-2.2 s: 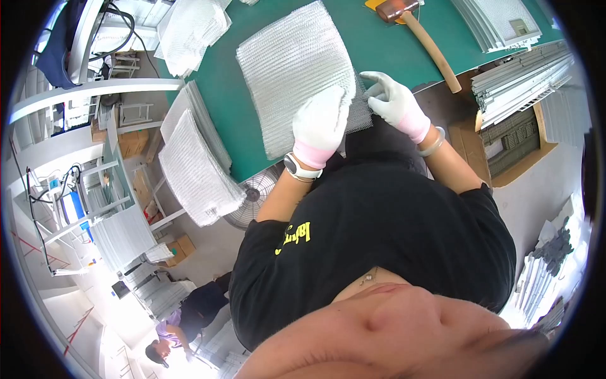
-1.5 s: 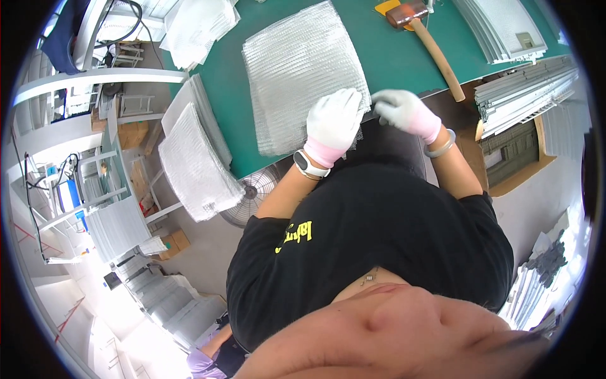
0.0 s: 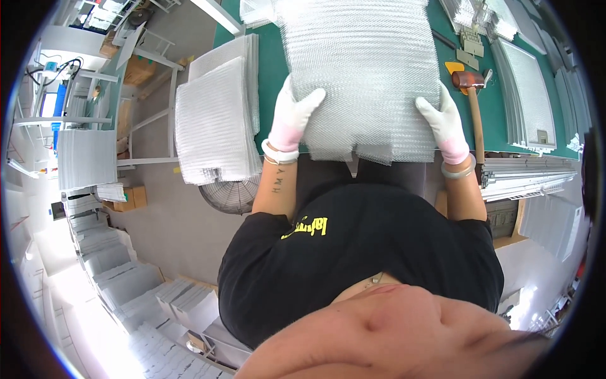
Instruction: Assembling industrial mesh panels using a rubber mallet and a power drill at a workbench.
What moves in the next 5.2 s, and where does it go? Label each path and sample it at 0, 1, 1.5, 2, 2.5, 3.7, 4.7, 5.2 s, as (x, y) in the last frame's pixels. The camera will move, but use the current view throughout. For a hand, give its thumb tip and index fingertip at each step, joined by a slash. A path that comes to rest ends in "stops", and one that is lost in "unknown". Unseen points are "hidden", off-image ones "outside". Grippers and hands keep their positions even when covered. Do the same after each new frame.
stack of notched metal mesh sheets: (362, 76) (355, 92) (355, 92) (356, 89) (359, 91) (352, 92) (356, 86) (362, 77)
left hand: (323, 90)/(310, 65) (325, 94)/(303, 75) (326, 94)/(305, 77) (328, 95)/(304, 80) (326, 93)/(303, 80) (304, 84)/(299, 77) (312, 88)/(300, 76) (294, 84)/(302, 80)
right hand: (417, 97)/(421, 76) (395, 103)/(409, 88) (396, 100)/(412, 84) (401, 88)/(416, 71) (412, 82)/(411, 69) (417, 101)/(413, 88) (406, 93)/(400, 81) (426, 93)/(418, 72)

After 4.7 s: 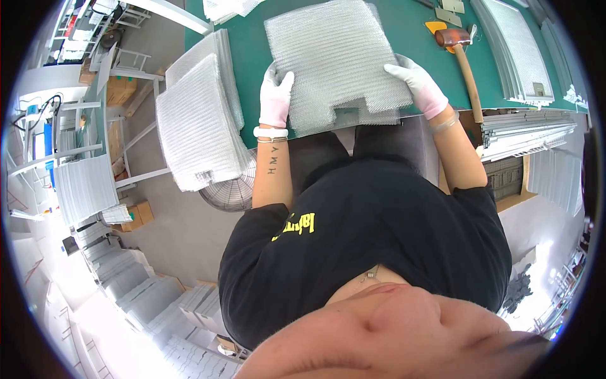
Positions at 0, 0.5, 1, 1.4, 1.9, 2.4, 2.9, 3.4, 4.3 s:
stack of notched metal mesh sheets: (336, 62) (341, 51) (359, 54) (347, 58) (348, 64) (352, 62) (352, 62) (353, 64) (342, 68)
left hand: (292, 71)/(277, 62) (272, 71)/(281, 66) (271, 77)/(286, 70) (315, 91)/(292, 70) (321, 95)/(296, 77) (320, 92)/(299, 74) (308, 87)/(287, 71) (286, 84)/(285, 75) (318, 104)/(287, 84)
right hand: (389, 60)/(381, 49) (410, 57)/(398, 37) (425, 59)/(417, 38) (403, 74)/(408, 50) (398, 81)/(407, 62) (401, 66)/(410, 46) (401, 67)/(407, 47) (404, 71)/(404, 49) (392, 76)/(404, 51)

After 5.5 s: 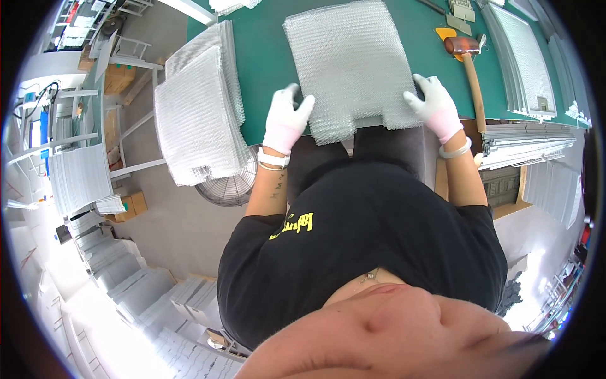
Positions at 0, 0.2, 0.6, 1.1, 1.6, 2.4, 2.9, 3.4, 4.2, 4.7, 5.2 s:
stack of notched metal mesh sheets: (348, 68) (353, 68) (350, 62) (351, 60) (351, 58) (350, 57) (344, 60) (332, 61) stops
rubber mallet with wooden handle: (472, 78) (472, 78) (472, 78) (472, 78) (472, 78) (472, 78) (472, 78) (455, 74) (437, 49) (451, 48) (457, 74)
left hand: (310, 98)/(290, 85) (304, 62)/(277, 51) (296, 36)/(277, 30) (302, 38)/(282, 31) (322, 84)/(290, 56) (316, 81)/(291, 60) (342, 48)/(331, 15) (393, 40)/(400, 24) (390, 38)/(395, 20) (397, 42)/(409, 33) (402, 39)/(412, 21)
right hand: (408, 92)/(419, 73) (404, 57)/(415, 41) (399, 37)/(410, 26) (401, 39)/(414, 25) (389, 89)/(405, 53) (396, 83)/(409, 58) (441, 83)/(454, 63) (462, 95)/(463, 70) (448, 73)/(437, 47) (458, 70)/(451, 41) (461, 94)/(461, 66)

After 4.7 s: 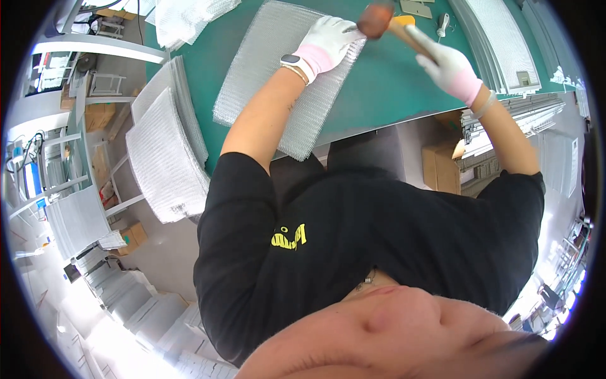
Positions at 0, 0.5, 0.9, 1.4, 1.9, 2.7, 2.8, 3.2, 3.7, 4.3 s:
stack of notched metal mesh sheets: (289, 79) (287, 78) (287, 78) (287, 78) (289, 73) (295, 50) (295, 49) (298, 49) (293, 50) (298, 64)
rubber mallet with wooden handle: (405, 38) (416, 66) (381, 80) (383, 78) (409, 80) (367, 93) (370, 83) (393, 78) (358, 110) (419, 134)
left hand: (349, 42)/(361, 30) (353, 38)/(361, 17) (333, 58)/(331, 34) (333, 56)/(330, 34) (312, 109)/(309, 86) (316, 72)/(318, 53) (315, 73)/(320, 54) (316, 72)/(323, 53) (311, 70)/(323, 50) (354, 133)/(375, 110)
right hand: (419, 60)/(405, 30) (426, 87)/(422, 55) (406, 97)/(389, 72) (402, 91)/(385, 64) (404, 105)/(398, 72) (395, 102)/(380, 77) (390, 102)/(373, 75) (394, 106)/(387, 72) (383, 128)/(370, 97) (418, 149)/(424, 120)

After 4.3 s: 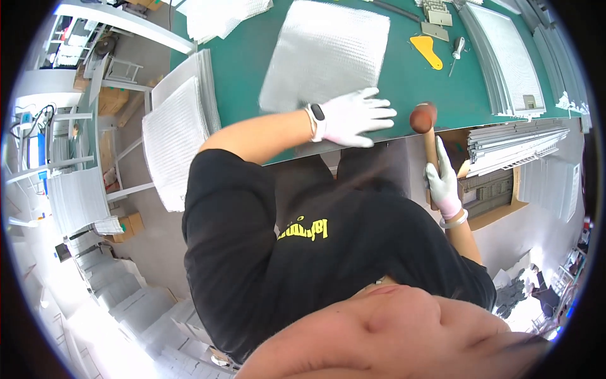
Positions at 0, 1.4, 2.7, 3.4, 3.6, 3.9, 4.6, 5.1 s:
rubber mallet with wooden handle: (430, 150) (424, 94) (434, 67) (444, 65) (434, 61) (432, 57) (470, 114) (473, 144)
left hand: (369, 143)/(392, 123) (387, 61)/(392, 42) (392, 67)/(392, 57) (392, 68)/(391, 58) (396, 71)/(394, 60) (393, 68)/(392, 58) (396, 81)/(404, 65) (379, 50)/(381, 29)
right hand: (427, 164)/(435, 137) (441, 114)/(429, 85) (408, 55)/(411, 59) (423, 51)/(426, 59) (420, 53)/(423, 58) (419, 50)/(421, 52) (484, 104)/(482, 91) (494, 186)/(491, 154)

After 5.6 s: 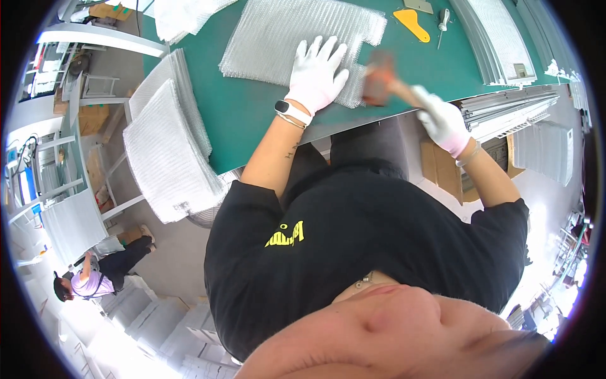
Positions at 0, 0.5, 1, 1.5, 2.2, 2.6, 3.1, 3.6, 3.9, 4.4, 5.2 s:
stack of notched metal mesh sheets: (303, 47) (303, 51) (302, 52) (301, 52) (301, 50) (301, 43) (299, 45) (305, 48) (290, 62) stops
rubber mallet with wooden handle: (404, 94) (417, 84) (401, 100) (398, 98) (375, 82) (370, 79) (420, 126) (426, 109) (418, 62) (403, 23) (397, 45)
right hand: (426, 115)/(419, 88) (421, 104)/(410, 79) (415, 124)/(402, 97) (424, 117)/(412, 87) (397, 70)/(384, 67) (384, 67)/(381, 66) (429, 144)/(429, 118) (427, 127)/(431, 102) (433, 86)/(430, 58) (419, 50)/(407, 25) (418, 73)/(410, 43)

